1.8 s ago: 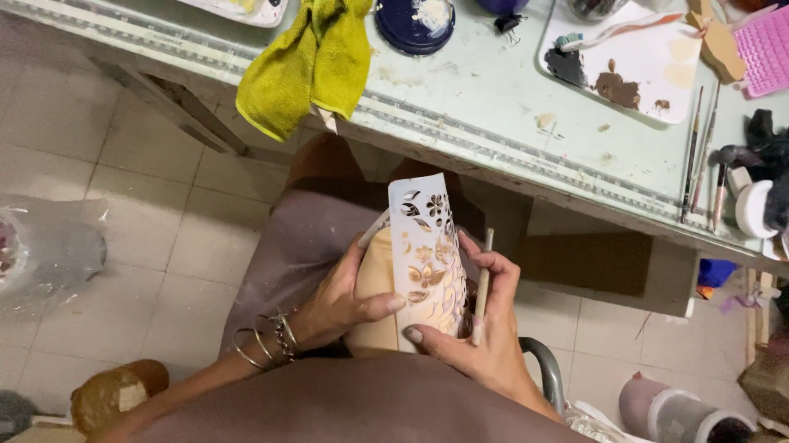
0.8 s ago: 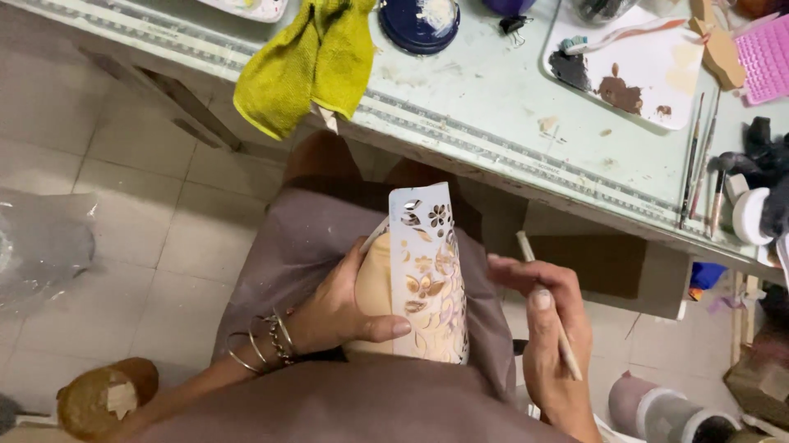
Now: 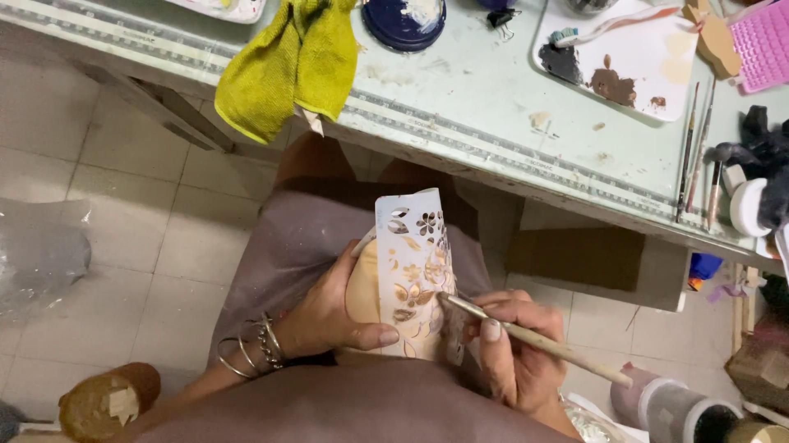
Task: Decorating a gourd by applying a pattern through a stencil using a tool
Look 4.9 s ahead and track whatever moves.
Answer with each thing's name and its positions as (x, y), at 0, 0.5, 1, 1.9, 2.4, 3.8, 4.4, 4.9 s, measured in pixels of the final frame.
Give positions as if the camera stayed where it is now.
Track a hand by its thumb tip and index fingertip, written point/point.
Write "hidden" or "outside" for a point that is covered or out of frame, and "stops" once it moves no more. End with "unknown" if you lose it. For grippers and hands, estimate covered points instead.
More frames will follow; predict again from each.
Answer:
wooden stencil brush: (534, 338) (531, 351) (527, 368) (522, 368) (521, 359) (531, 336) (690, 221) (687, 68)
right hand: (490, 323)/(495, 317) (489, 335)/(492, 324) (472, 344)/(473, 326) (469, 346)/(472, 329) (474, 341)/(478, 335) (485, 326)/(486, 322) (655, 209)/(650, 205) (656, 69)/(652, 74)

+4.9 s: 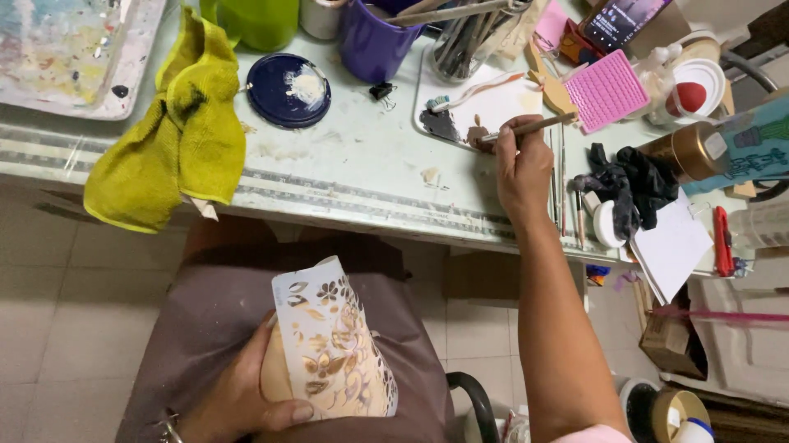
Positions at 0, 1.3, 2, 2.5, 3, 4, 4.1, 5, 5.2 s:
wooden stencil brush: (530, 127) (490, 252) (440, 377) (427, 396) (423, 414) (423, 406) (425, 412) (401, 415) (406, 417)
right hand: (508, 129)/(508, 132) (462, 240)/(450, 255) (397, 367)/(390, 377) (384, 387)/(386, 382) (378, 398)/(378, 393) (380, 391)/(384, 376) (378, 400)/(379, 395) (357, 401)/(362, 379) (375, 406)/(374, 396)

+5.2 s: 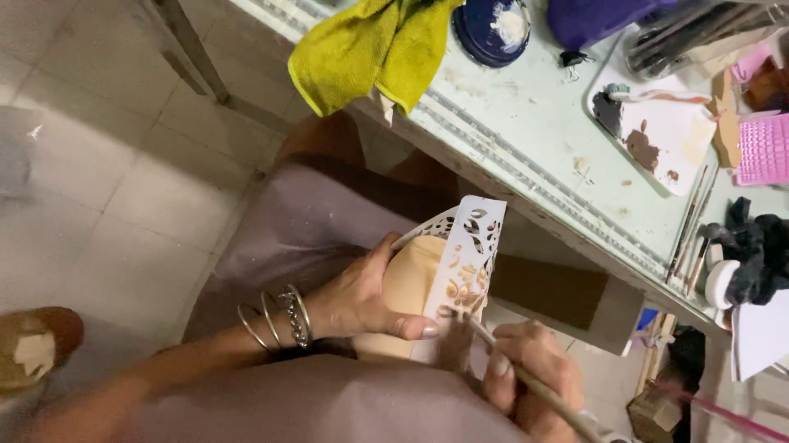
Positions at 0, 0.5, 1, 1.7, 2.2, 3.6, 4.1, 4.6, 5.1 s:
wooden stencil brush: (530, 379) (503, 380) (511, 376) (492, 379) (511, 375) (506, 392) (547, 385) (534, 397) (526, 394)
left hand: (428, 331)/(418, 237) (429, 336)/(404, 235) (428, 337)/(402, 237) (422, 339)/(412, 253) (427, 338)/(398, 236) (424, 335)/(412, 245) stops
right hand: (504, 357)/(493, 348) (486, 360)/(494, 350) (483, 351)/(486, 342) (468, 348)/(466, 342) (489, 349)/(481, 345) (473, 359)/(471, 353) (504, 361)/(501, 348) (476, 358)/(480, 344) (472, 354)/(482, 338)

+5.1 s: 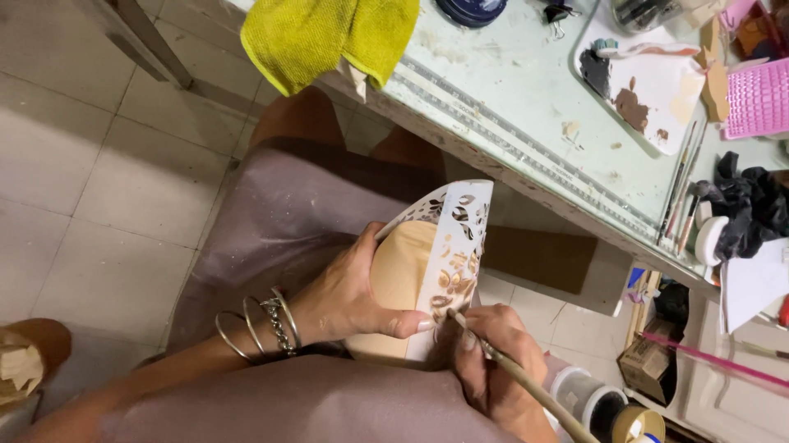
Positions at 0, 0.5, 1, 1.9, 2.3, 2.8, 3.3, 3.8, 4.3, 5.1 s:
wooden stencil brush: (523, 378) (517, 385) (537, 381) (523, 386) (544, 386) (521, 386) (515, 389) (513, 388) (512, 389) (538, 395)
right hand: (466, 341)/(475, 324) (463, 352)/(465, 338) (480, 345)/(487, 334) (458, 353)/(459, 335) (481, 350)/(486, 336) (475, 355)/(475, 340) (461, 352)/(464, 341) (468, 360)/(471, 343) (465, 360)/(468, 342) (483, 358)/(487, 350)

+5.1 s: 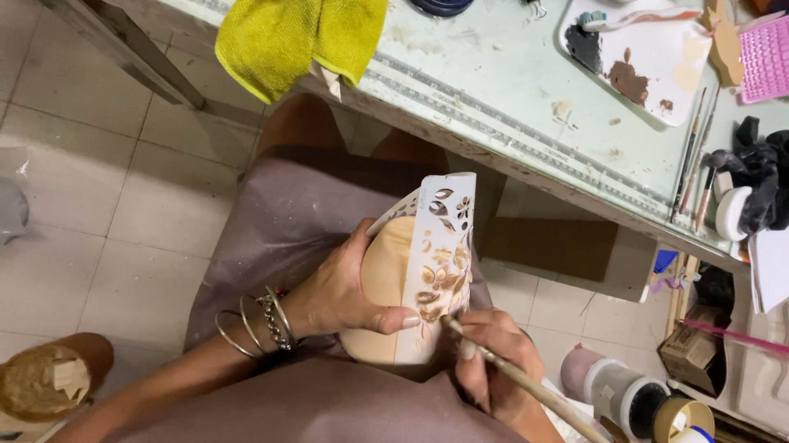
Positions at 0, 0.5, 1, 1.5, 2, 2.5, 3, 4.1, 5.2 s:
tan gourd: (388, 283) (388, 284) (390, 285) (388, 285) (388, 287) (388, 287) (388, 287) (388, 286) (376, 236)
white floral stencil: (440, 258) (438, 259) (440, 261) (438, 261) (438, 263) (437, 260) (437, 261) (438, 261) (423, 214)
wooden stencil brush: (526, 381) (526, 377) (548, 351) (532, 360) (588, 380) (520, 380) (527, 374) (539, 375) (656, 35)
left hand: (407, 320)/(395, 227) (405, 322)/(393, 236) (408, 323)/(398, 230) (406, 323)/(394, 235) (405, 324)/(395, 225) (406, 322)/(394, 230) (405, 323)/(396, 230) (403, 322)/(394, 227) (417, 230)/(408, 187)
right hand: (470, 347)/(473, 339) (465, 339)/(470, 327) (485, 325)/(483, 324) (466, 339)/(463, 330) (518, 336)/(521, 338) (455, 347)/(454, 333) (462, 340)/(472, 325) (469, 352)/(492, 335) outside

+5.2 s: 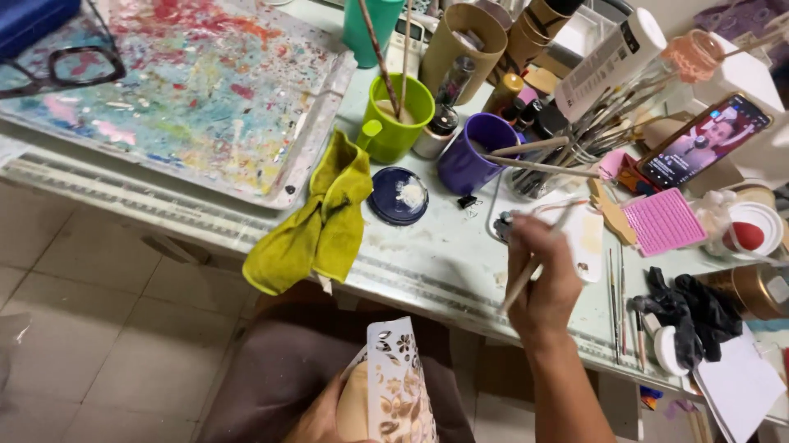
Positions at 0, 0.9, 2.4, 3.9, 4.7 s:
white floral stencil: (399, 381) (402, 389) (404, 398) (393, 395) (397, 396)
wooden stencil brush: (534, 261) (676, 308) (542, 259) (614, 266) (591, 248)
long wooden paintbrush: (542, 166) (635, 251) (552, 167) stops
left hand: (394, 400)/(386, 356) outside/(371, 347) outside/(370, 360) outside/(361, 361) outside/(373, 360)
right hand: (516, 238)/(518, 230) (687, 261)/(679, 272) (519, 248)/(511, 258) (591, 257)/(582, 261) (572, 243)/(568, 247)

